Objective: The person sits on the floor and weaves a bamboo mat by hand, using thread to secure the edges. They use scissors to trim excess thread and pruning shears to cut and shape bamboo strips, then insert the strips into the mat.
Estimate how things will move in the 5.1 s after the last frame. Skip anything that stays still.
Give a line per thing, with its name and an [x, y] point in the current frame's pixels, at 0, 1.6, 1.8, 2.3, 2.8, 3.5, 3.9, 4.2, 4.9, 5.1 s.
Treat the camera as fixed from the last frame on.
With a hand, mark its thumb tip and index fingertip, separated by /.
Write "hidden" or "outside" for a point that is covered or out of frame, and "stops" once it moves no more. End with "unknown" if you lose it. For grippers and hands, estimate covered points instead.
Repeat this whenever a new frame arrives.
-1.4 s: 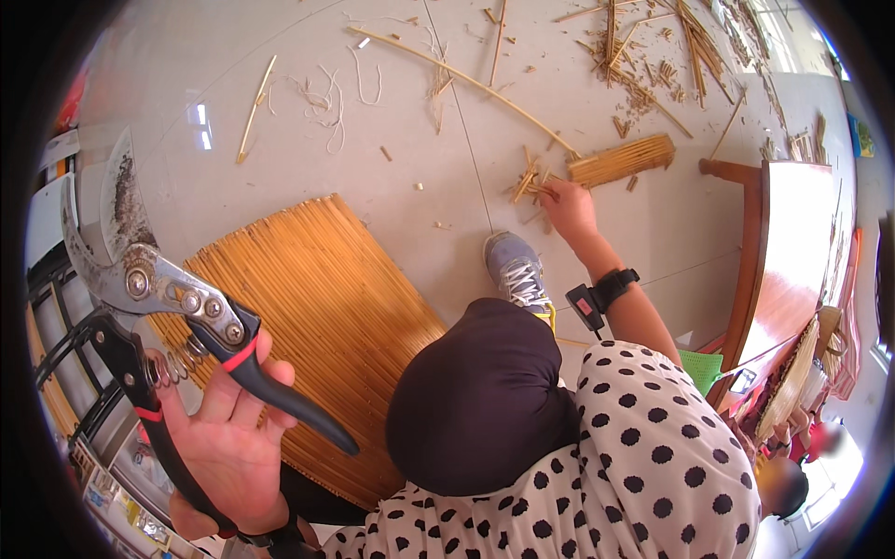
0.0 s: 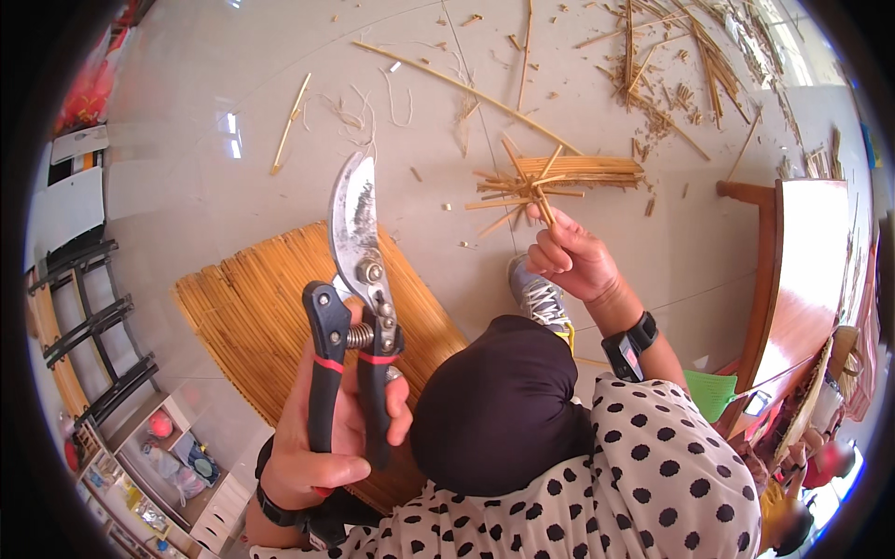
pruning shears with black and red handles: [357, 314] [312, 239] [299, 237] [317, 236] [289, 249] [298, 267] [140, 350] [180, 324] stops
large woven bamboo mat: [301, 335] [301, 335] [301, 335] [301, 335] [301, 335] [301, 335] [327, 355] [333, 353] [326, 365] [323, 365]
bunch of short bamboo sticks: [523, 190] [379, 321] [385, 321] [381, 315] [359, 339] [310, 368] stops
single short bamboo strip: hidden hidden hidden hidden hidden [536, 139] [349, 225] [226, 256] [227, 265] [228, 269]
left hand: [359, 473]/[351, 309] [379, 337]/[274, 238] [375, 332]/[269, 241] [377, 333]/[281, 236] [382, 334]/[254, 248] [381, 408]/[261, 266] [200, 388]/[139, 348] [236, 377]/[186, 317] [234, 388]/[185, 318] [237, 388]/[182, 318]
right hand: [559, 223]/[525, 208] [419, 326]/[408, 318] [416, 335]/[400, 318] [408, 306]/[395, 293] [429, 281]/[417, 280] [550, 122]/[533, 124] [344, 194]/[337, 197] [217, 257]/[224, 260] [215, 261]/[224, 263] [217, 266]/[225, 268]

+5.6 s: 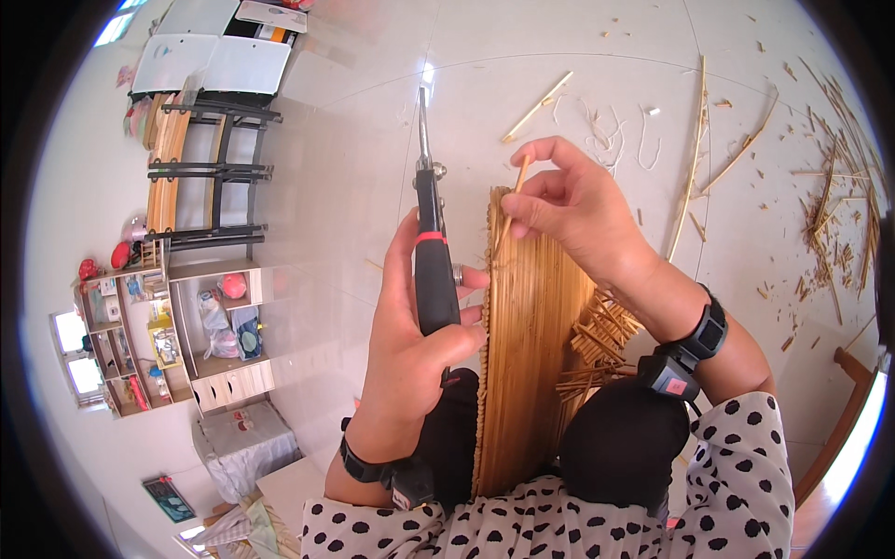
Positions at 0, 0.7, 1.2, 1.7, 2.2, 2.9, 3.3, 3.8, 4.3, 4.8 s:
pruning shears with black and red handles: [431, 224] [393, 217] [382, 217] [401, 216] [367, 220] [366, 218] [367, 218] [371, 219] [374, 220] [380, 218]
large woven bamboo mat: [529, 338] [517, 351] [518, 355] [518, 348] stops
single short bamboo strip: [512, 207] [507, 258] [510, 289] [526, 271] [504, 195] [489, 212] [484, 217] [486, 212] stops
left hand: [471, 333]/[425, 219] [478, 304]/[383, 207] [472, 306]/[355, 210] [495, 306]/[374, 206] [466, 291]/[356, 208] [458, 303]/[356, 207] [459, 312]/[356, 209] [457, 316]/[359, 206] [461, 323]/[370, 209] [463, 330]/[374, 204]
right hand: [508, 200]/[517, 173] [513, 256]/[508, 211] [528, 285]/[526, 278] [532, 278]/[531, 268] [502, 201]/[506, 203] [489, 215]/[497, 219] [483, 218]/[493, 224] [484, 213]/[492, 219] [483, 213]/[492, 220] [483, 209]/[491, 211]

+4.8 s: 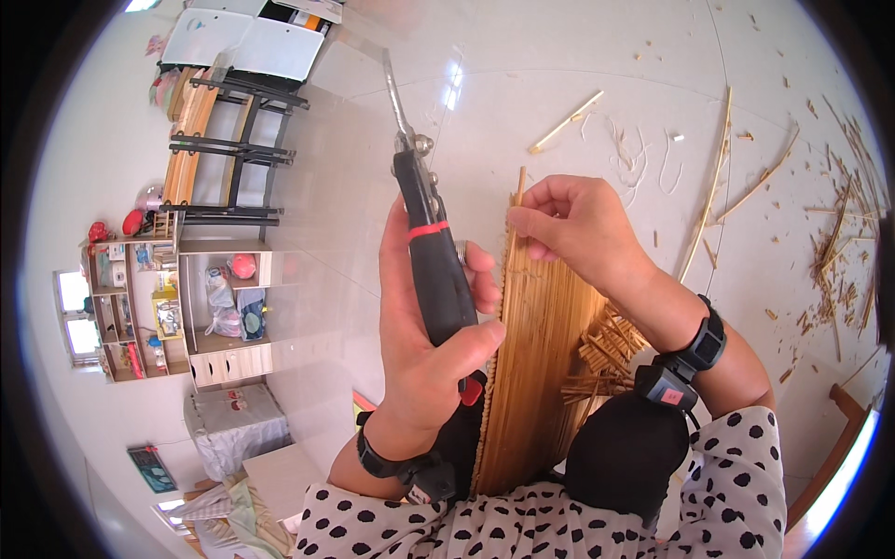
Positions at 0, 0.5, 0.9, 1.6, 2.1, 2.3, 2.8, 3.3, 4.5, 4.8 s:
pruning shears with black and red handles: [424, 210] [528, 242] [563, 264] [575, 270] [568, 265] [569, 266] [583, 266] [549, 252] [577, 268] [577, 268]
single short bamboo strip: [517, 214] [635, 165] [650, 181] [652, 197] [655, 197] [649, 204] [667, 203] [669, 205] [673, 201] [676, 200]
left hand: [493, 325]/[415, 196] [522, 378]/[498, 226] [523, 391]/[535, 252] [529, 402]/[540, 255] [528, 395]/[535, 249] [527, 394]/[538, 252] [536, 397]/[558, 259] [526, 376]/[526, 241] [531, 373]/[549, 254] [528, 376]/[545, 252]
right hand: [515, 214]/[522, 217] [646, 164]/[618, 186] [666, 172]/[637, 201] [662, 201]/[631, 207] [667, 207]/[633, 199] [658, 206]/[624, 199] [669, 204]/[644, 203] [668, 208]/[655, 199] [673, 204]/[660, 194] [675, 206]/[662, 194]

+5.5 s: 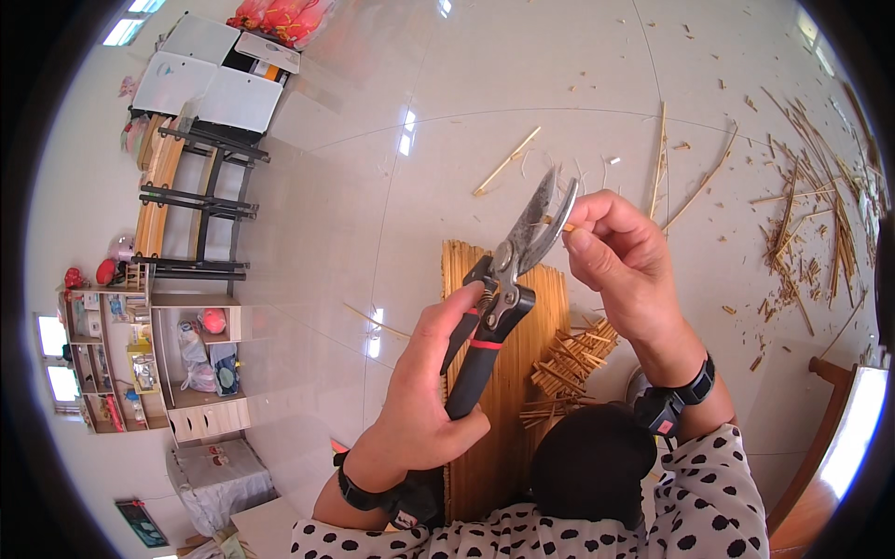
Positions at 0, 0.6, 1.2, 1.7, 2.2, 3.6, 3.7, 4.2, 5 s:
pruning shears with black and red handles: [499, 298] [507, 300] [513, 298] [512, 301] [311, 268] [374, 550] [370, 555] [388, 514] [365, 534]
single short bamboo strip: [575, 229] [577, 229] [591, 229] [583, 228] [623, 262] outside outside [398, 529] [376, 555]
left hand: [470, 402]/[466, 288] [474, 402]/[479, 304] [481, 400]/[482, 288] [477, 394]/[483, 295] [384, 386]/[311, 260] outside/[423, 524] outside/[411, 532] [425, 549]/[364, 486] outside/[428, 522]
right hand: [573, 238]/[562, 223] [575, 236]/[562, 229] [584, 235]/[580, 223] [577, 235]/[573, 224] [615, 268]/[614, 258] outside outside [395, 531]/[390, 524] [372, 558]/[369, 553]

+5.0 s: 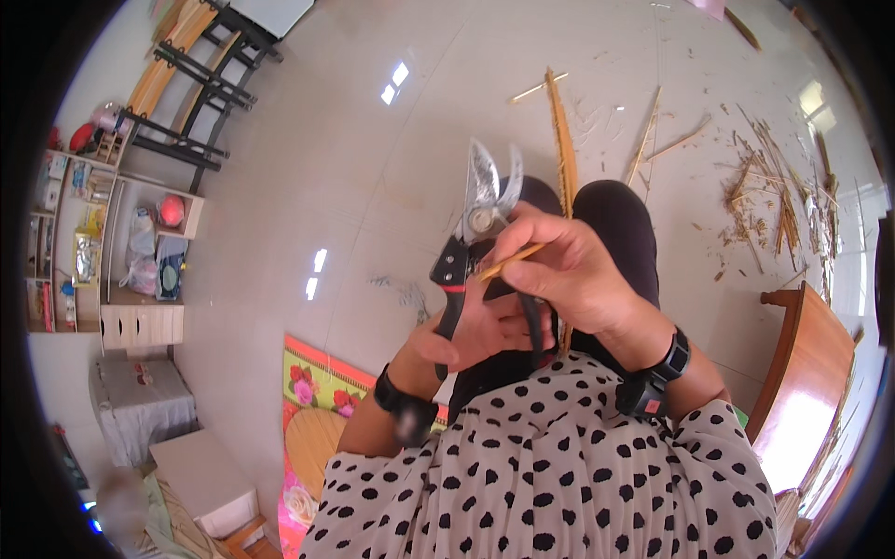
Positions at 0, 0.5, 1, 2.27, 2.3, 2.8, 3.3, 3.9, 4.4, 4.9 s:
pruning shears with black and red handles: [478, 254] [407, 248] [410, 244] [431, 250] [436, 271] [460, 316] [474, 315] stops
single short bamboo strip: [510, 260] [505, 285] [504, 288] [531, 231] [534, 227] [567, 225] [562, 231] [561, 234] [558, 235] [553, 235]
left hand: [449, 357]/[530, 266] [449, 323]/[444, 260] [472, 308]/[450, 248] [463, 326]/[445, 241] [458, 333]/[442, 246] [438, 362]/[430, 282] [448, 357]/[442, 276] [454, 360]/[446, 280] [449, 365]/[449, 287] [447, 366]/[448, 290]
right hand: [500, 272]/[495, 266] [500, 300]/[501, 287] [504, 300]/[502, 286] [536, 228]/[532, 226] [542, 222]/[539, 223] [577, 216]/[573, 223] [574, 223]/[565, 220] [567, 226]/[571, 236] [562, 231]/[567, 240] [562, 229]/[559, 232]

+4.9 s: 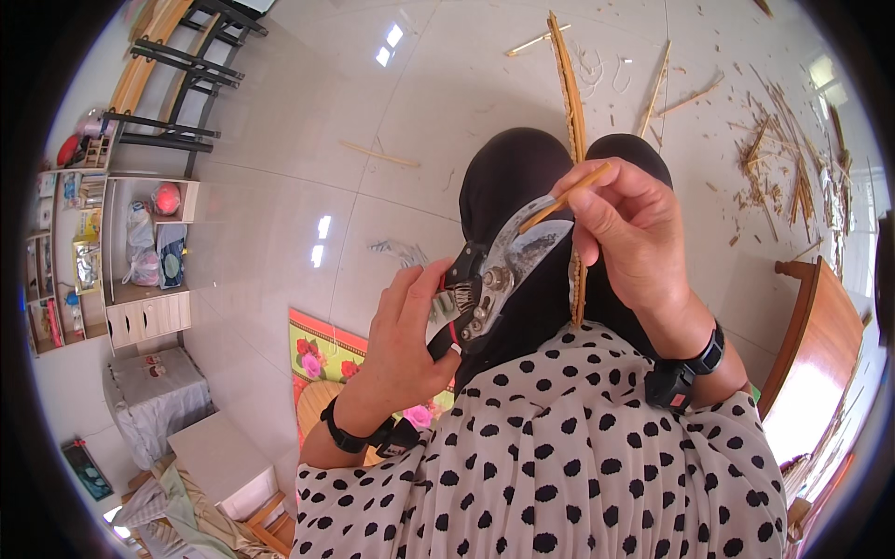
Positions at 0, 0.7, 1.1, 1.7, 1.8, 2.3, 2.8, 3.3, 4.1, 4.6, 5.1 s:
pruning shears with black and red handles: [473, 289] [463, 290] [461, 289] stops
single short bamboo strip: [565, 197] [556, 197] [557, 199] [551, 205] [550, 204] [547, 207] [547, 209] [547, 207] [548, 205] [547, 206] [541, 213]
left hand: [448, 342]/[446, 261] [442, 343]/[440, 265] [435, 338]/[434, 261] [431, 336]/[430, 264] [430, 335]/[431, 264] [428, 338]/[430, 266] [425, 335]/[426, 261] stops
right hand: [576, 190]/[571, 194] [575, 178]/[561, 176] [576, 183]/[563, 177] [571, 193]/[557, 184] [570, 192]/[557, 186] [568, 194]/[555, 188] [568, 195]/[555, 186] [569, 197]/[554, 188] [578, 189]/[562, 176] [574, 190]/[559, 181] [569, 194]/[554, 185]

